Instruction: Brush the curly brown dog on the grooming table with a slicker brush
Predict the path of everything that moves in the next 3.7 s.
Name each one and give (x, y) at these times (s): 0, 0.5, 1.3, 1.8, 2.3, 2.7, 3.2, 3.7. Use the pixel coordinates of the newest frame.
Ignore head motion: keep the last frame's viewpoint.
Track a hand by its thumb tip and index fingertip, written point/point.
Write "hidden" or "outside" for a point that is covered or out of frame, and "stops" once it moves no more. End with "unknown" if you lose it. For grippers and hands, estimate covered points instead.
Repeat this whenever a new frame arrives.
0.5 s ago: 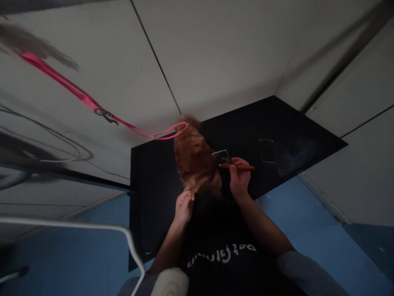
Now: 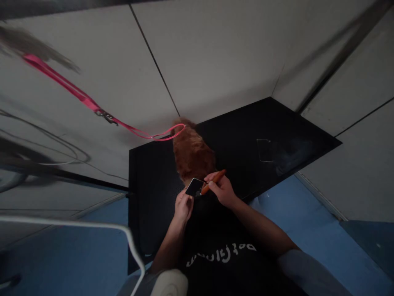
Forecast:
slicker brush with orange handle: (203, 187) (220, 168) (213, 183) (230, 199) (263, 228) (226, 197) (228, 179) (229, 163)
left hand: (192, 190)/(191, 198) (191, 191)/(191, 199) (199, 192)/(203, 198) (209, 189)/(209, 195) (213, 186)/(214, 190) (209, 182)/(214, 179) (213, 172)/(216, 173) (200, 169)/(204, 171)
right hand: (215, 175)/(215, 174) (226, 168)/(227, 168) (226, 172)/(228, 171) unknown

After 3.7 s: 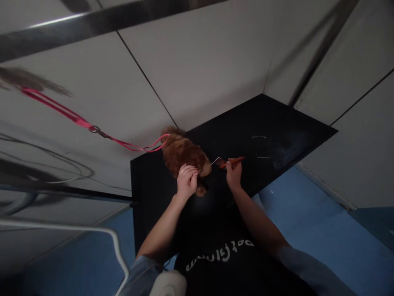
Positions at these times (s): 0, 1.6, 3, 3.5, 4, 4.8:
slicker brush with orange handle: (224, 164) hidden (200, 156) (199, 178) (193, 190) (193, 199)
curly brown dog: (184, 155) (181, 157) (182, 158) (187, 163) (187, 160) (187, 159)
left hand: (196, 173)/(199, 174) (192, 174)/(195, 177) (182, 193)/(186, 193) (186, 186)/(190, 184) (171, 182)/(180, 179) (166, 183)/(174, 177)

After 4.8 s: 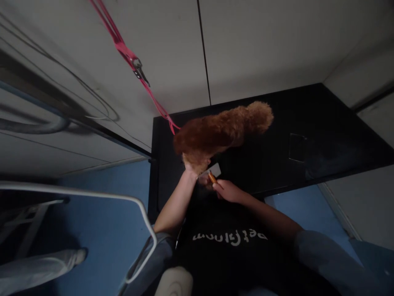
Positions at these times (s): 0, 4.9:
left hand: (187, 151)/(198, 148) (196, 151)/(207, 151)

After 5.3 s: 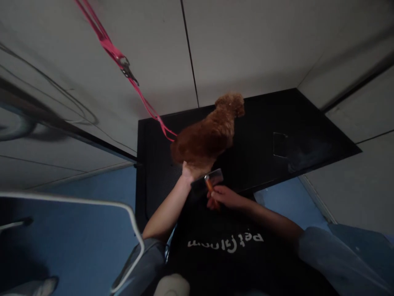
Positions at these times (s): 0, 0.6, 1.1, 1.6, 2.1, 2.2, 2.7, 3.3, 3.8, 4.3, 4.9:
slicker brush with orange handle: (209, 183) (219, 198) (225, 159) (213, 179) (214, 180) (208, 191) (216, 170) (212, 158) (210, 172) (208, 190) (208, 194)
left hand: (191, 155)/(203, 153) (205, 163)/(215, 159) (202, 169)/(210, 169) (217, 192)/(218, 184) (217, 197)/(218, 193) (213, 199)/(215, 199) (199, 200)/(199, 203) (209, 198)/(211, 198) (215, 198)/(214, 197) unknown
right hand: (207, 196)/(208, 199) (221, 206)/(222, 202) (223, 171)/(223, 169) (221, 173)/(221, 171) (217, 181)/(216, 178) (216, 183)/(215, 180) (220, 174)/(221, 172) (215, 162)/(216, 159) (209, 178)/(210, 178) (216, 185)/(218, 183) (219, 181)/(218, 179)

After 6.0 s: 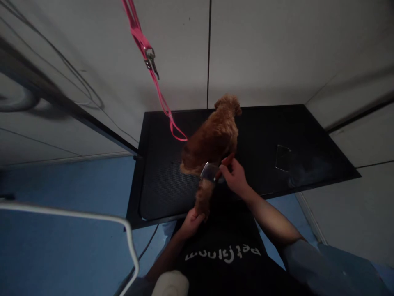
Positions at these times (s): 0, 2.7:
slicker brush with orange handle: (215, 171) (207, 173)
right hand: (220, 171)/(221, 168) (211, 174)/(211, 181)

